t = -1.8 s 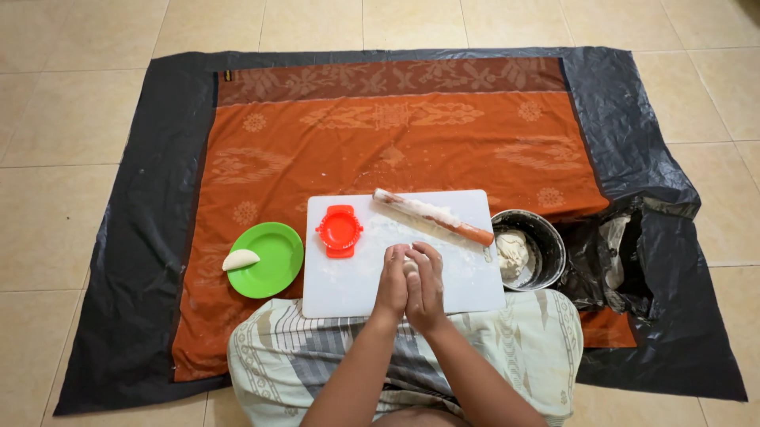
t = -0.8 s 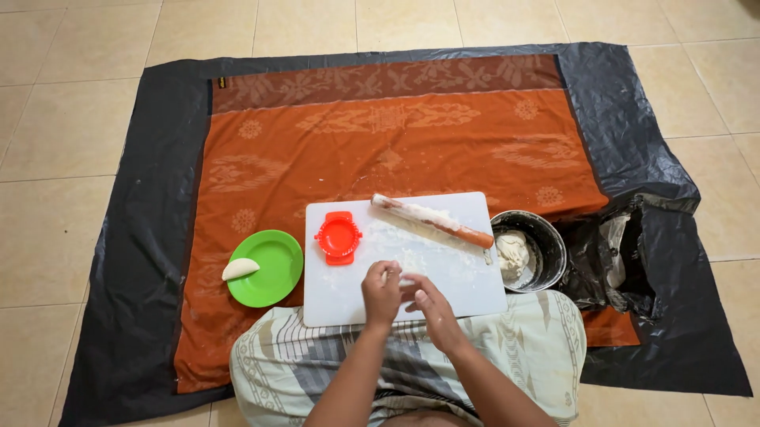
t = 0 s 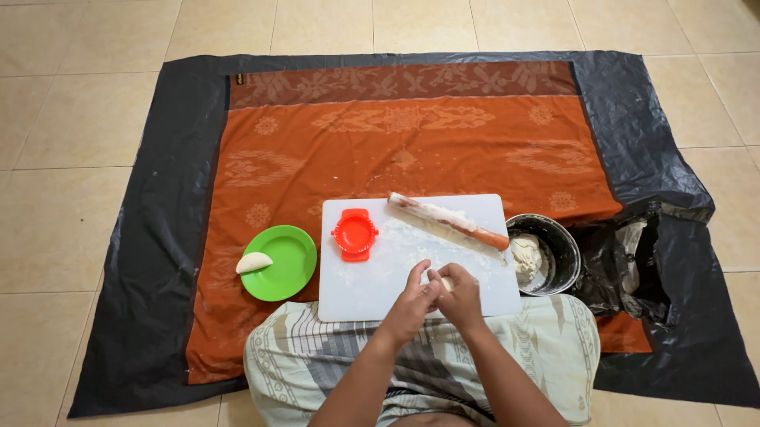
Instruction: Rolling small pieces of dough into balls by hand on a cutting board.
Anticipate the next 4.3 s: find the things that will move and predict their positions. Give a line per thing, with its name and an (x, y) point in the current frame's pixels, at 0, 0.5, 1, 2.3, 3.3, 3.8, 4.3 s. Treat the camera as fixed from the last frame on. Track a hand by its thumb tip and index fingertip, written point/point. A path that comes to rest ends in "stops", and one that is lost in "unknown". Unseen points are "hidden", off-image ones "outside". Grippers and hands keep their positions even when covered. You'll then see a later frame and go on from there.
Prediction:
small white dough ball: (444, 285) (437, 291) (395, 285) (399, 293) (400, 302) hidden hidden
left hand: (440, 281)/(430, 262) (433, 282)/(430, 268) (409, 269)/(411, 292) (401, 279)/(403, 282) (403, 284)/(405, 293) (403, 285)/(405, 306) (435, 281)/(425, 278)
right hand: (431, 277)/(436, 282) (456, 268)/(436, 269) (441, 292)/(434, 282) (457, 326)/(454, 274) (454, 300)/(460, 265) (467, 326)/(461, 258) (451, 290)/(428, 282)

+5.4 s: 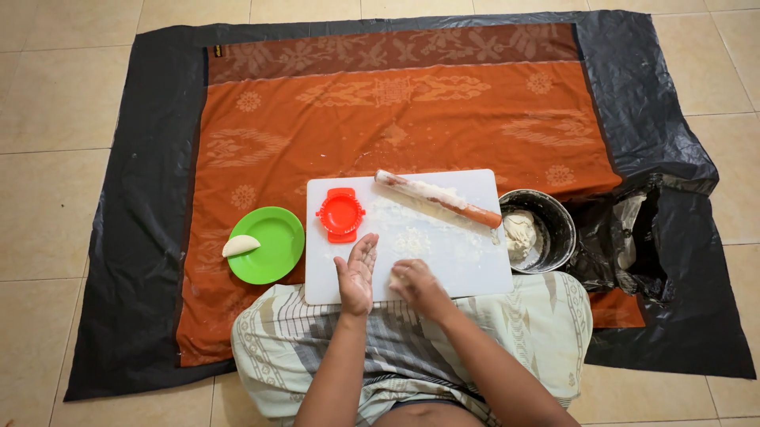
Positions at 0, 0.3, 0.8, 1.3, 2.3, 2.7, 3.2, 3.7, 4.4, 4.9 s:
small white dough ball: (399, 282) (447, 269) (453, 271) (381, 258) (436, 270) (439, 268) (443, 267) (444, 269) (446, 272) (432, 266)
left hand: (331, 260)/(370, 233) (352, 264)/(383, 237) (388, 264)/(403, 232) (389, 254)/(391, 248) (414, 249)/(426, 258) (418, 263)/(385, 239) (418, 269)/(396, 229) (390, 248)/(389, 275) (393, 252)/(414, 244) (424, 267)/(417, 243)
right hand: (392, 286)/(391, 270) (455, 244)/(450, 255) (476, 239)/(456, 244) (459, 261)/(420, 239) (444, 255)/(424, 253) (461, 246)/(455, 273) (463, 250)/(444, 256) (449, 280)/(456, 248) (452, 248)/(440, 269) (458, 249)/(436, 251)

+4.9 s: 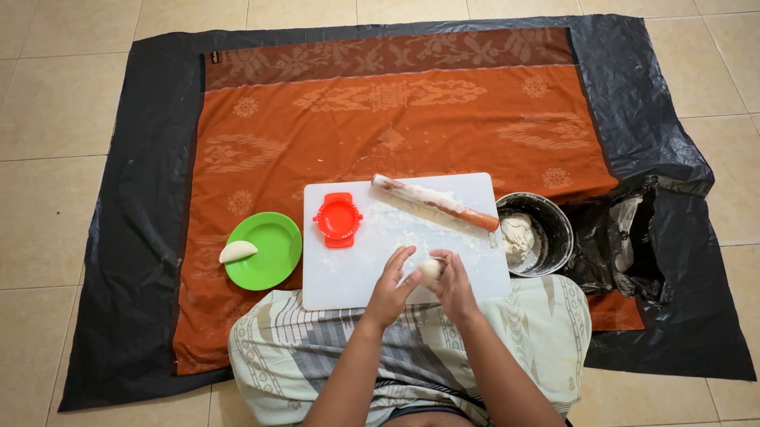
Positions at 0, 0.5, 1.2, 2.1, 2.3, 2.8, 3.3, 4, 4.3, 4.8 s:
small white dough ball: (430, 270) hidden hidden (390, 279) (397, 281) (398, 273) (399, 266) (415, 259) (411, 254) (403, 246)
left hand: (421, 271)/(415, 248) (375, 251)/(382, 277) (394, 258)/(399, 253) (392, 258)/(398, 269) (402, 257)/(409, 266) (405, 270)/(413, 268) (411, 262)/(402, 248) (410, 248)/(406, 241) (403, 258)/(411, 253) (413, 247)/(402, 233)
right hand: (456, 253)/(433, 255) (430, 296)/(437, 233) (443, 251)/(443, 282) (429, 267)/(423, 257) (410, 280)/(407, 268) (418, 270)/(433, 285) (427, 275)/(416, 251) (421, 263)/(413, 270) (426, 254)/(438, 275) (434, 245)/(421, 233)

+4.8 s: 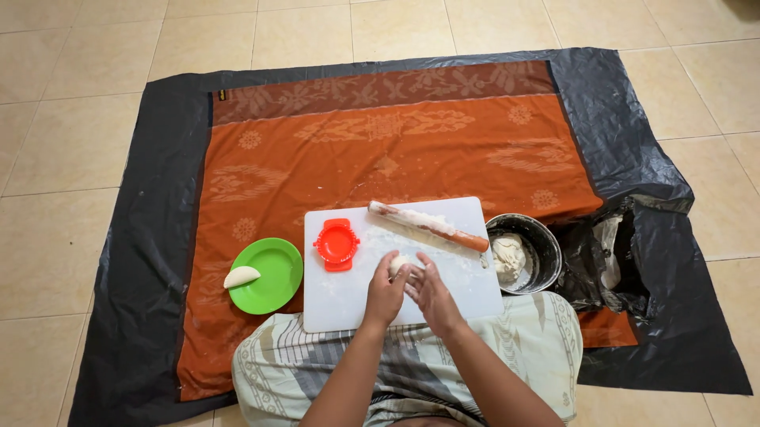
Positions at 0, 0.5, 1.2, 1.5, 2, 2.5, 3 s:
small white dough ball: (399, 266) (388, 292) (443, 286) (412, 283) (393, 284) (399, 282) (406, 280)
left hand: (408, 266)/(398, 253) (387, 266)/(397, 285) (406, 300)/(413, 294) (404, 284)/(402, 264) (370, 261)/(395, 266) (397, 274)/(415, 273) (409, 277)/(407, 267)
right hand: (428, 264)/(416, 252) (405, 289)/(402, 277) (419, 273)/(435, 295) (428, 272)/(422, 261) (423, 292)/(427, 264) (429, 269)/(430, 293) (426, 276)/(420, 261)

